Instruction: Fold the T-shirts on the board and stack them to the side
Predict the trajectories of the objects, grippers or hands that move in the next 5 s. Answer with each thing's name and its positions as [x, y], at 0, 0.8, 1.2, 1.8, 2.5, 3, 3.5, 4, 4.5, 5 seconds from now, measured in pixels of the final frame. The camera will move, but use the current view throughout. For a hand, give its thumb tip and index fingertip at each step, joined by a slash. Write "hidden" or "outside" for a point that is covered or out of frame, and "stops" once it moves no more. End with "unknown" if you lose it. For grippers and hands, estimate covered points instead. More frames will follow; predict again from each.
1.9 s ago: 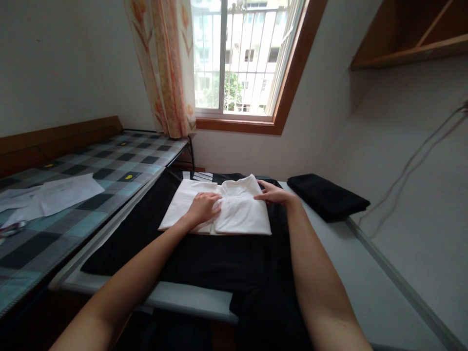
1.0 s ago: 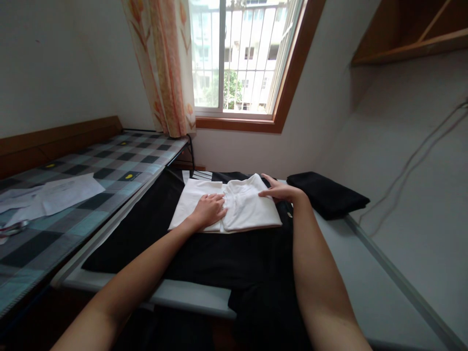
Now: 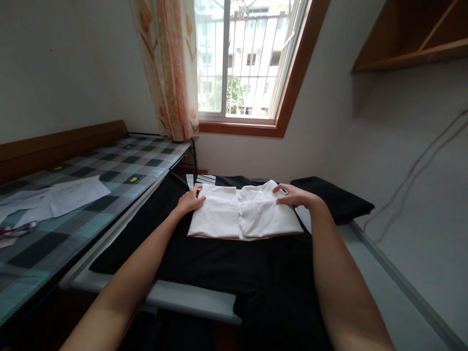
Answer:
white T-shirt: [242, 211] [246, 212] [240, 212] [238, 213] [239, 212] [239, 211] [211, 179] [228, 195] [227, 196] [231, 199]
left hand: [203, 198]/[201, 188] [217, 189]/[223, 191] [226, 202]/[222, 192] [234, 213]/[233, 199] [223, 204]/[220, 196] [227, 205]/[226, 193] [216, 166]/[222, 159] [231, 214]/[243, 209] [210, 216]/[227, 206] [205, 214]/[212, 214]
right hand: [276, 203]/[273, 194] [245, 184]/[247, 178] [248, 191]/[249, 187] [243, 206]/[239, 197] [255, 198]/[251, 197] [256, 198]/[253, 196] [257, 198]/[256, 194] [267, 195]/[264, 195] [255, 211]/[251, 198] [257, 208]/[256, 207]

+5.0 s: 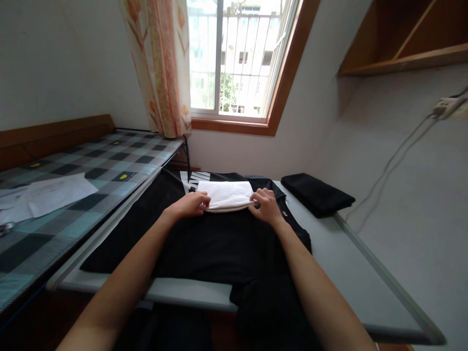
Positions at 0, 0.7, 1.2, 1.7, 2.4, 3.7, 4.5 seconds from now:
white T-shirt: [226, 195] [225, 197] [226, 197] [226, 195] [232, 200] [227, 216] [230, 216]
left hand: [201, 210]/[208, 209] [216, 205]/[219, 195] [219, 218]/[224, 202] [213, 209]/[222, 199] [202, 177]/[201, 180] [225, 207]/[224, 196] [223, 205]/[220, 193]
right hand: [251, 203]/[251, 203] [236, 204]/[239, 209] [236, 208]/[242, 211] [247, 206]/[245, 202] [268, 180]/[264, 175] [226, 208]/[231, 195] [241, 204]/[243, 195]

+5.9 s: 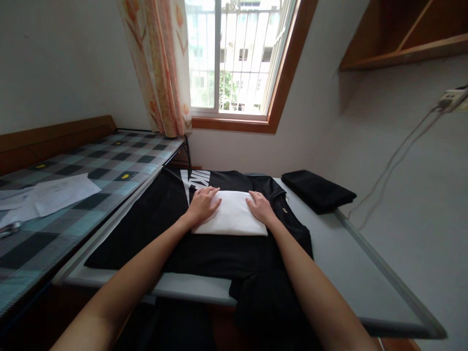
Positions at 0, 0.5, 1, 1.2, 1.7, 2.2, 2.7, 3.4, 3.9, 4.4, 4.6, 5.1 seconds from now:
white T-shirt: [230, 213] [228, 213] [229, 214] [229, 213] [231, 214] [231, 213] [231, 213] [229, 213] [228, 213] [231, 210] [241, 171] [251, 189]
left hand: [220, 200]/[220, 190] [229, 210]/[227, 195] [230, 211]/[228, 196] [230, 211]/[231, 195] unknown
right hand: [248, 198]/[249, 191] [230, 204]/[233, 195] [231, 205]/[233, 195] unknown

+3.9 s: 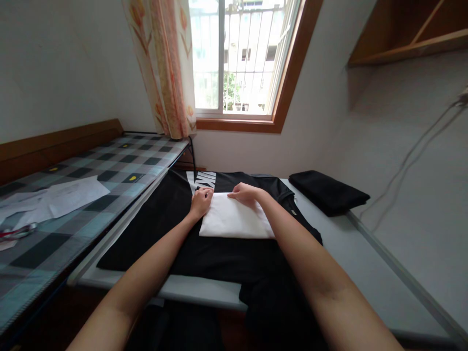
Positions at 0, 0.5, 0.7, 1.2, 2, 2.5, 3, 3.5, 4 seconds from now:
white T-shirt: [235, 215] [238, 212] [249, 172] [259, 191] [256, 195] [254, 197] stops
left hand: [212, 190]/[215, 192] [202, 184]/[208, 185] [203, 184]/[209, 187] [212, 188]/[214, 194] [229, 205]/[233, 192] [227, 206]/[229, 204] [226, 209]/[226, 204] [227, 203]/[222, 205] [227, 203]/[222, 205]
right hand: [228, 197]/[234, 199] [234, 193]/[238, 192] [246, 163]/[250, 159] [257, 201]/[254, 197] [256, 207]/[252, 204] [249, 211]/[250, 210] [252, 209]/[263, 219] [262, 202]/[266, 210] [252, 203]/[252, 193]

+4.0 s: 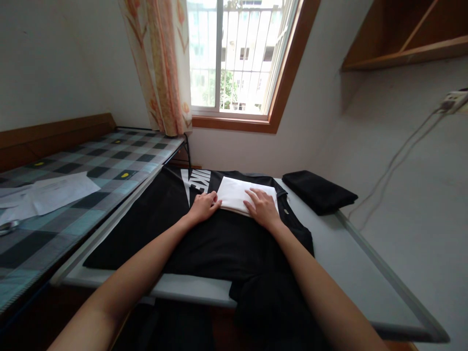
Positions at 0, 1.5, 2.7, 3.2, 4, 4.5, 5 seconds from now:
left hand: [221, 201]/[216, 203] [221, 202]/[216, 204] [207, 192]/[209, 206] [212, 191]/[211, 187] [206, 195]/[211, 192] [208, 194]/[212, 192] [210, 196]/[214, 197]
right hand: [245, 201]/[246, 192] [253, 200]/[258, 192] stops

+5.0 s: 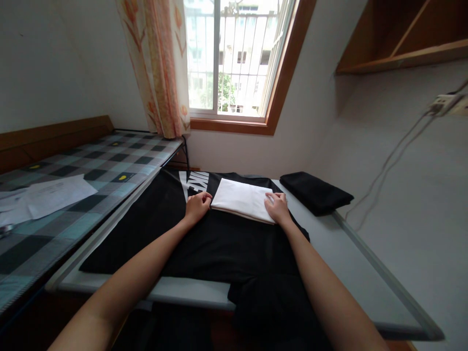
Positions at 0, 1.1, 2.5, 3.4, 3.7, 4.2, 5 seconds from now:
left hand: [209, 198]/[212, 199] [209, 199]/[213, 200] [221, 207]/[222, 197] [222, 206]/[222, 197] [222, 206]/[222, 197] [222, 206]/[222, 197] [223, 214]/[228, 199]
right hand: [266, 199]/[266, 194] [266, 200]/[265, 194] [266, 200]/[265, 194] [266, 200]/[265, 194] [266, 199]/[265, 194] [266, 200]/[265, 194] [240, 209]/[241, 196]

